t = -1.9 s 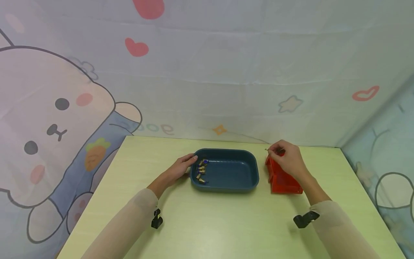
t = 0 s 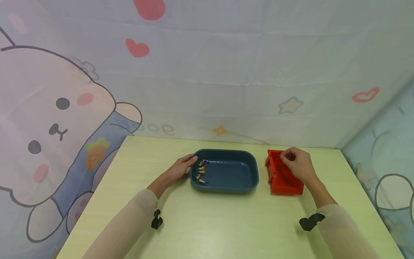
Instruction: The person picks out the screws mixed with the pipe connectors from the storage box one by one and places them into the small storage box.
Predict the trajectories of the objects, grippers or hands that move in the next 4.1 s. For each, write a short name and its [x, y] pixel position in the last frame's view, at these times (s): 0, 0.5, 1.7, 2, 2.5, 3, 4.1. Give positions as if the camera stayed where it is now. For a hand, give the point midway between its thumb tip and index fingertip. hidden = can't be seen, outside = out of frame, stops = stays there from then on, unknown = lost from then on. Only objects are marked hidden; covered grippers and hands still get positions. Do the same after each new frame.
small dark metal screw: [280, 155] [279, 158] hidden hidden hidden hidden [280, 165]
right hand: [276, 155] [275, 156] [274, 157] [274, 156] [265, 152] [253, 151] [234, 151]

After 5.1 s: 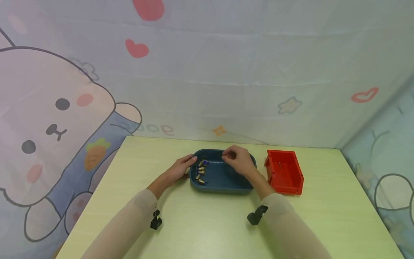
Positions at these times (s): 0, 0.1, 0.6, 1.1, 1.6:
right hand: [220, 155] [218, 156] [210, 157] [205, 157] [204, 159]

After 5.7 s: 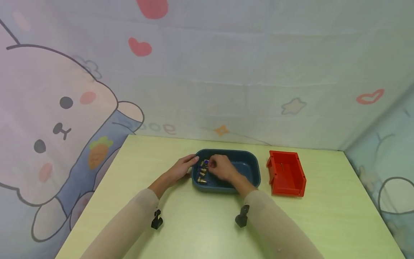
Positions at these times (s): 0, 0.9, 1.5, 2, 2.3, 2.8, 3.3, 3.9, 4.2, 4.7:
small dark metal screw: [208, 167] [212, 164] [215, 165] [218, 165] [220, 164] [226, 164] [233, 164] [241, 162] [242, 160] [246, 159]
right hand: [208, 165] [212, 164] [214, 165] [217, 166] [218, 164] [225, 164] [231, 164] [238, 162] [240, 161] [244, 158]

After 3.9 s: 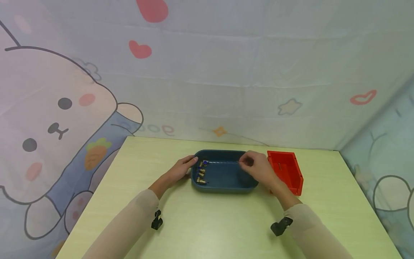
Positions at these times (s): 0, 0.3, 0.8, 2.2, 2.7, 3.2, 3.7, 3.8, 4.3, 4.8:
small dark metal screw: [239, 162] [240, 160] [244, 159] [267, 153] [275, 153] [281, 154] [279, 157] [278, 158] [277, 161] [277, 161]
right hand: [236, 162] [238, 161] [242, 158] [264, 154] [271, 153] [276, 154] [274, 157] stops

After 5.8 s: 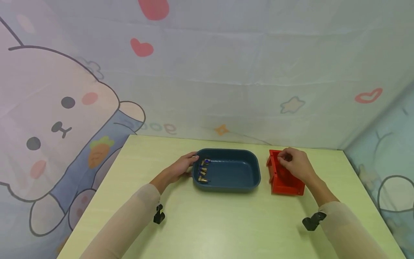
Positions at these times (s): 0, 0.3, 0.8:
right hand: [273, 157] [270, 155] [257, 154]

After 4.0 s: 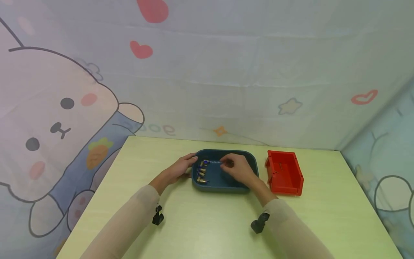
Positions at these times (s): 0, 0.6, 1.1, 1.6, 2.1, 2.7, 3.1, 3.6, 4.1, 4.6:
right hand: [218, 162] [212, 163] [209, 164] [206, 164] [205, 168] [206, 172] [206, 174] stops

